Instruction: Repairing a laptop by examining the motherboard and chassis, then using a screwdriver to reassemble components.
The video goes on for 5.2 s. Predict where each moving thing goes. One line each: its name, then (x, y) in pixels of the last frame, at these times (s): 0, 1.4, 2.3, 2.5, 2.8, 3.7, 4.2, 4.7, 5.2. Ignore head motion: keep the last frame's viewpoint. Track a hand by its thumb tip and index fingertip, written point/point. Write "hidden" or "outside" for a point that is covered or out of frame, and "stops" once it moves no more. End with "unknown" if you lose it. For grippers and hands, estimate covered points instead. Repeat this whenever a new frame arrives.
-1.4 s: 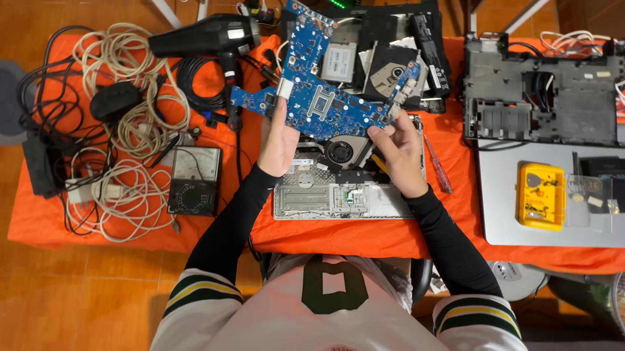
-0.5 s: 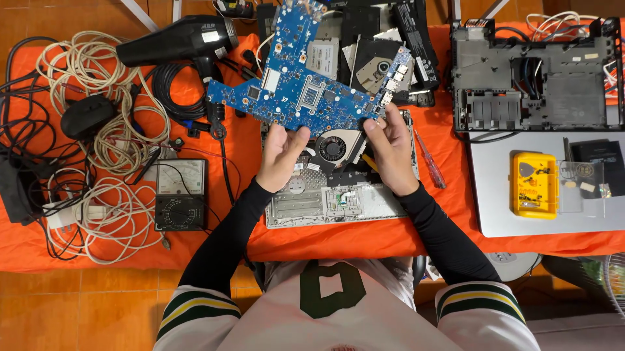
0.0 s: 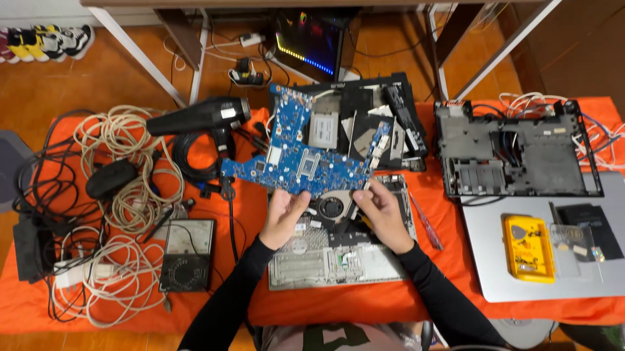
blue laptop motherboard with cooling fan: (307, 162) (289, 194) (279, 194) (279, 197) (282, 201) (289, 205) (291, 209) (296, 199) (309, 206)
left hand: (306, 196)/(304, 173) (284, 215)/(299, 160) (252, 209)/(291, 162) (253, 213)/(298, 166) (266, 224)/(294, 167) (277, 221)/(296, 167) (282, 219)/(300, 169) (270, 191)/(298, 163) (283, 177)/(313, 169)
right hand: (357, 194)/(351, 188) (348, 207)/(338, 203) (362, 204)/(341, 196) (364, 209)/(338, 195) (374, 203)/(338, 194) (382, 185)/(348, 176) (380, 185)/(349, 177) (374, 190)/(375, 184) (347, 207)/(349, 200)

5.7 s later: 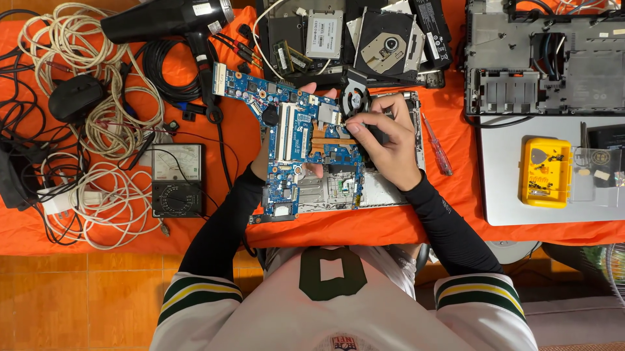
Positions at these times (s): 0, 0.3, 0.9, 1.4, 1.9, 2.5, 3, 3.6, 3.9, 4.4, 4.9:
blue laptop motherboard with cooling fan: (311, 137) (312, 137) (314, 137) (315, 135) (307, 132) (300, 140) (303, 147) (301, 139) (302, 132) (311, 114) (314, 118)
left hand: (281, 105)/(318, 88) (278, 108)/(315, 87) (310, 165)/(313, 90) (325, 174)/(319, 91) (303, 164)/(316, 103) (301, 189)/(304, 112) (310, 186)/(307, 108) (300, 177)/(300, 99) (265, 108)/(312, 91) (324, 146)/(327, 127) (324, 155)/(329, 139)
right hand: (351, 129)/(353, 121) (352, 129)/(354, 121) (350, 130)/(354, 120) (352, 128)/(356, 118) (347, 124)/(352, 114) (343, 131)/(345, 121) (341, 141)/(342, 131) (344, 137)/(349, 123) (362, 125)/(355, 103) (366, 118)/(372, 85) (351, 120)/(355, 113)

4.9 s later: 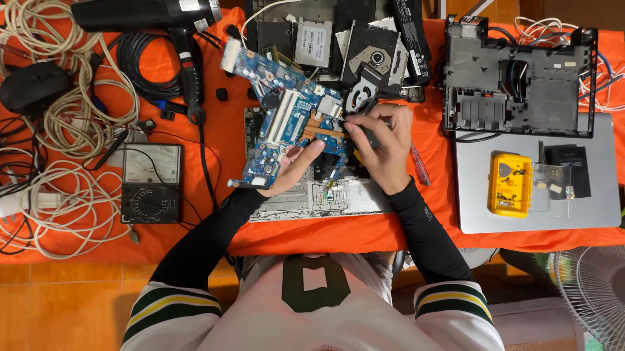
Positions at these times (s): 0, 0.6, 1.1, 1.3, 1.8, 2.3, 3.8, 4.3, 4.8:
blue laptop motherboard with cooling fan: (307, 121) (307, 132) (301, 124) (300, 115) (292, 102) (304, 92) (278, 75) (278, 80) (276, 80)
left hand: (312, 159)/(317, 144) (313, 159)/(316, 142) (305, 161)/(311, 142) (312, 154)/(315, 136) (300, 143)/(299, 140) (291, 136)/(292, 131) (269, 110)/(265, 97) (277, 111)/(273, 92) (286, 115)/(277, 81)
right hand: (347, 125)/(354, 119) (340, 129)/(343, 124) (339, 130)/(345, 124) (347, 127)/(359, 115) (348, 129)/(333, 123) (358, 126)/(342, 115) (336, 144)/(346, 97) (336, 143)/(340, 101) (337, 142)/(341, 101)

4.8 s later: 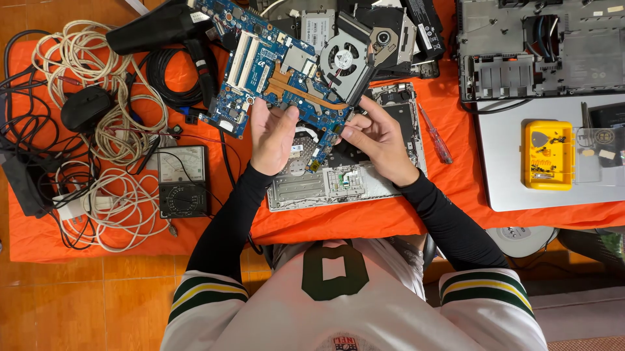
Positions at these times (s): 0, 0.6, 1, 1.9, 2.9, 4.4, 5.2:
blue laptop motherboard with cooling fan: (280, 80) (281, 83) (286, 86) (294, 93) (307, 117) (314, 135) (306, 131)
left hand: (293, 112)/(283, 80) (295, 115)/(284, 90) (297, 117)/(286, 89) (307, 129)/(294, 129) (300, 151)/(302, 128) (327, 169)/(314, 96) (315, 167)/(306, 98)
right hand: (346, 132)/(347, 91) (361, 121)/(353, 101) (367, 111)/(363, 108) (376, 105)/(370, 101) (371, 122)/(355, 103) (341, 139)/(346, 131) (339, 143)/(342, 135)

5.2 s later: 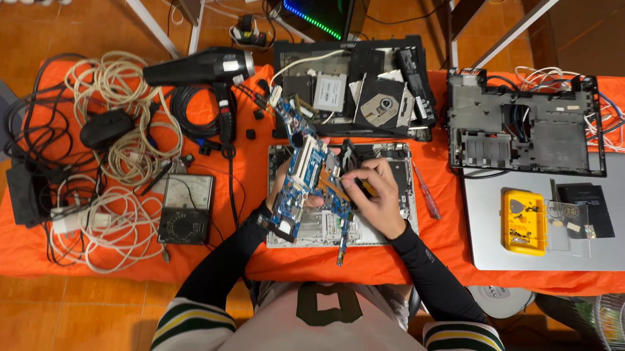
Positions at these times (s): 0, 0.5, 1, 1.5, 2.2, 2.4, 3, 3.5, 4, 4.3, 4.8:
blue laptop motherboard with cooling fan: (318, 170) (313, 160) (322, 176) (327, 181) (312, 170) (303, 164) (308, 167) (311, 169) (308, 161) stops
left hand: (325, 202)/(322, 142) (307, 184)/(314, 152) (328, 205)/(324, 140) (328, 210)/(333, 147) (308, 195)/(318, 136) (282, 186)/(309, 134) (286, 186)/(322, 135) (292, 188)/(328, 141) (283, 158)/(330, 145) (280, 151)/(330, 144) (282, 152)/(332, 145)
right hand: (345, 183)/(349, 177) (344, 185)/(347, 177) (347, 184)/(351, 178) (354, 180)/(358, 173) (384, 162)/(388, 150) (378, 169)/(378, 154) (366, 178)/(362, 167) (364, 184)/(359, 177) (355, 195)/(349, 188) (361, 194)/(352, 186) (357, 197)/(349, 187)

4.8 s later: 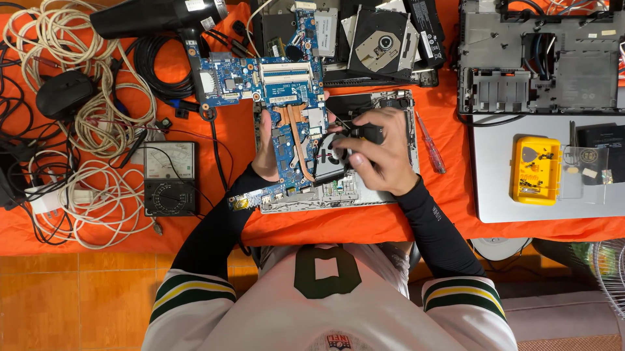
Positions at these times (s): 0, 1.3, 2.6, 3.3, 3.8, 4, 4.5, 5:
blue laptop motherboard with cooling fan: (290, 113) (298, 119) (319, 87) (309, 82) (311, 84) stops
left hand: (260, 107)/(321, 93) (313, 127)/(302, 78) (312, 133)/(316, 112) (310, 126)/(311, 118) (312, 128)/(312, 123) (310, 127)/(311, 113) (307, 128)/(308, 129) (306, 127)/(301, 136)
right hand: (351, 155)/(342, 144) (345, 142)/(347, 122) (373, 116)/(368, 105) (346, 149)/(340, 139) (353, 142)/(346, 130) (363, 136)/(367, 138) (370, 139)/(364, 139) (397, 104)/(403, 94)

